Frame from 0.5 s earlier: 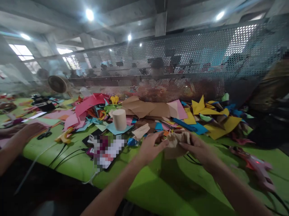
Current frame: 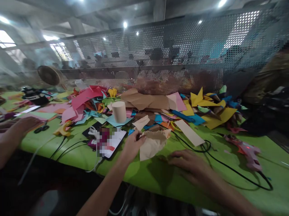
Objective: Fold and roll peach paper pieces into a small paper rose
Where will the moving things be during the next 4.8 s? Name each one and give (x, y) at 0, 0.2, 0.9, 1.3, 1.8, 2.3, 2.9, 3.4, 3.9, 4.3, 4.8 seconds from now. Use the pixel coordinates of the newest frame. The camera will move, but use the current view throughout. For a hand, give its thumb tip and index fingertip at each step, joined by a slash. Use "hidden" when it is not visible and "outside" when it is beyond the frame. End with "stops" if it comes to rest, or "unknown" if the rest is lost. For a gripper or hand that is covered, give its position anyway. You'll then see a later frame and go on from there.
larger peach paper piece: (153, 145) (152, 151) (150, 153) (151, 158) (152, 154) (152, 155) (152, 154) stops
orange pencil: (165, 158) (179, 149) (188, 152) stops
left hand: (146, 136)/(143, 138) (145, 144)/(143, 144) (147, 142)/(143, 140) (142, 154)/(142, 140) (143, 165)/(145, 168) (142, 165)/(145, 159) (144, 162)/(145, 164) (140, 160)/(146, 159) (142, 158)/(143, 160) (141, 159)/(145, 157) (142, 153)/(142, 149)
right hand: (180, 165)/(170, 162) (190, 157)/(179, 154) (165, 162)/(153, 145) (169, 163)/(161, 163) (164, 160)/(164, 164) (165, 157)/(163, 157) (164, 158)/(164, 160) (167, 157)/(162, 158) (161, 155)/(161, 157) (161, 157)/(159, 155) (159, 150)/(156, 148)

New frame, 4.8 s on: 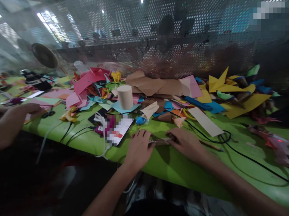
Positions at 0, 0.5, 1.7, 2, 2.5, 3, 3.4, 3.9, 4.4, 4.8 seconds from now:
larger peach paper piece: (161, 142) (162, 142) (189, 107) (191, 105) (194, 104) (193, 103) (193, 104) (188, 117) hidden hidden
small brown paper cone: (165, 118) (165, 118) (174, 115) (171, 113) (172, 110) (172, 110) (171, 111) (179, 118) (180, 119) (181, 122)
left hand: (152, 142)/(152, 138) (156, 143)/(157, 144) (168, 118)/(172, 112) (171, 120)/(170, 107) (169, 114)/(172, 110) (178, 116)/(173, 108) (175, 117)/(173, 111) (178, 126)/(185, 115) (183, 127)/(184, 121) (183, 129)/(182, 125)
right hand: (170, 139)/(167, 137) (168, 144)/(163, 132) (203, 110)/(198, 109) (203, 109)/(199, 108) (205, 108)/(201, 107) (206, 108)/(201, 107) (206, 109)/(201, 108) (194, 118)/(187, 118) (194, 120)/(183, 120) (192, 118)/(189, 123)

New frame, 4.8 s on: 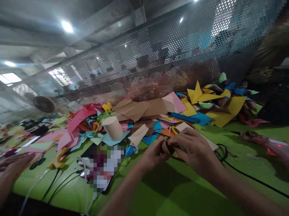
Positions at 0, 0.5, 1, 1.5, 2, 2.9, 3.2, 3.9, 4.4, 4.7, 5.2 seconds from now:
small brown paper cone: (166, 146) (163, 143) (163, 144) (163, 144) (161, 142) (161, 143) (162, 143) (165, 145) (165, 134) (164, 135) (166, 143)
left hand: (172, 154)/(170, 150) (171, 152)/(169, 139) (170, 156)/(168, 141) (174, 155)/(170, 136) (173, 153)/(166, 142) (174, 155)/(169, 138) (173, 154)/(169, 141) (169, 158)/(174, 145) (167, 142)/(169, 139) (165, 141)/(168, 141) (164, 146)/(169, 144)
right hand: (172, 143)/(171, 149) (167, 154)/(166, 151) (166, 152)/(163, 149) (161, 162)/(161, 152) (166, 153)/(160, 146) (166, 155)/(162, 149) (166, 155)/(162, 149) (166, 148)/(161, 134) (169, 140)/(168, 126) (171, 142)/(168, 136) (167, 147)/(166, 147)

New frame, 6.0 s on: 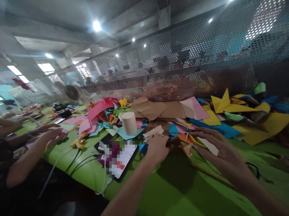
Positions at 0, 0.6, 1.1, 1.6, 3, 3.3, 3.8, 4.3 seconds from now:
smaller peach paper piece: (154, 132) (154, 130) (174, 146) (176, 183) (175, 183) (174, 183) (172, 174) (173, 176)
small brown paper cone: (173, 142) (169, 148) stops
left hand: (173, 144)/(169, 142) (151, 134)/(151, 130) (161, 152)/(169, 147) (167, 203)/(169, 184) (161, 188)/(164, 183) (168, 201)/(167, 189) (160, 176)/(160, 175) (163, 174)/(161, 178)
right hand: (195, 144)/(190, 135) (193, 145)/(189, 136) (189, 153)/(179, 140) (190, 173)/(183, 172) (192, 181)/(185, 174) (193, 195)/(185, 186) (184, 170)/(184, 173) (186, 171)/(186, 174)

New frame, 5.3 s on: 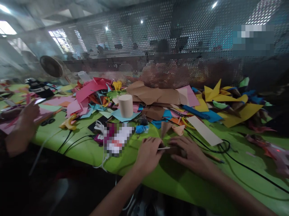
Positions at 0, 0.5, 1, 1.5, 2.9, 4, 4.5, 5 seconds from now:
smaller peach paper piece: (165, 148) (185, 120) (188, 112) (187, 117) (188, 127) (180, 124) (176, 122) (173, 127)
small brown paper cone: (165, 128) (166, 127) (165, 126) (172, 124) (175, 131) (174, 129) (173, 127) (171, 130)
left hand: (161, 149)/(163, 149) (168, 129)/(160, 126) (166, 129)/(161, 125) (172, 127)/(169, 118) (175, 134)/(177, 128) (174, 132)/(176, 126) (174, 130)/(173, 126) (171, 133)/(174, 126)
right hand: (172, 153)/(169, 145) (191, 123)/(194, 123) (193, 118)/(195, 114) (200, 122)/(198, 119) (189, 128)/(184, 121) (190, 126)/(187, 122) (186, 129)/(181, 123) (183, 137)/(176, 130)

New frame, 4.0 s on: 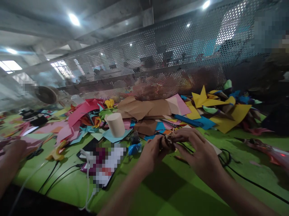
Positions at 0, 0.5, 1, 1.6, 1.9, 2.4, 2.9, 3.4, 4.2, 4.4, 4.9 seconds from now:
smaller peach paper piece: (169, 139) (166, 137) (164, 143) (164, 141) (164, 140) (163, 141) (162, 141) stops
small brown paper cone: (167, 144) (165, 142) (164, 146) (165, 143) (166, 144) (165, 146) (163, 143) (161, 145) (163, 145) (163, 146) (164, 143)
right hand: (178, 142)/(174, 138) (175, 145)/(169, 139) (174, 156)/(165, 148) (172, 154)/(165, 147) (175, 149)/(166, 143) (171, 156)/(164, 150) (173, 153)/(163, 144) (174, 151)/(164, 145) (172, 152)/(164, 142) (171, 155)/(165, 148) (170, 155)/(161, 144)

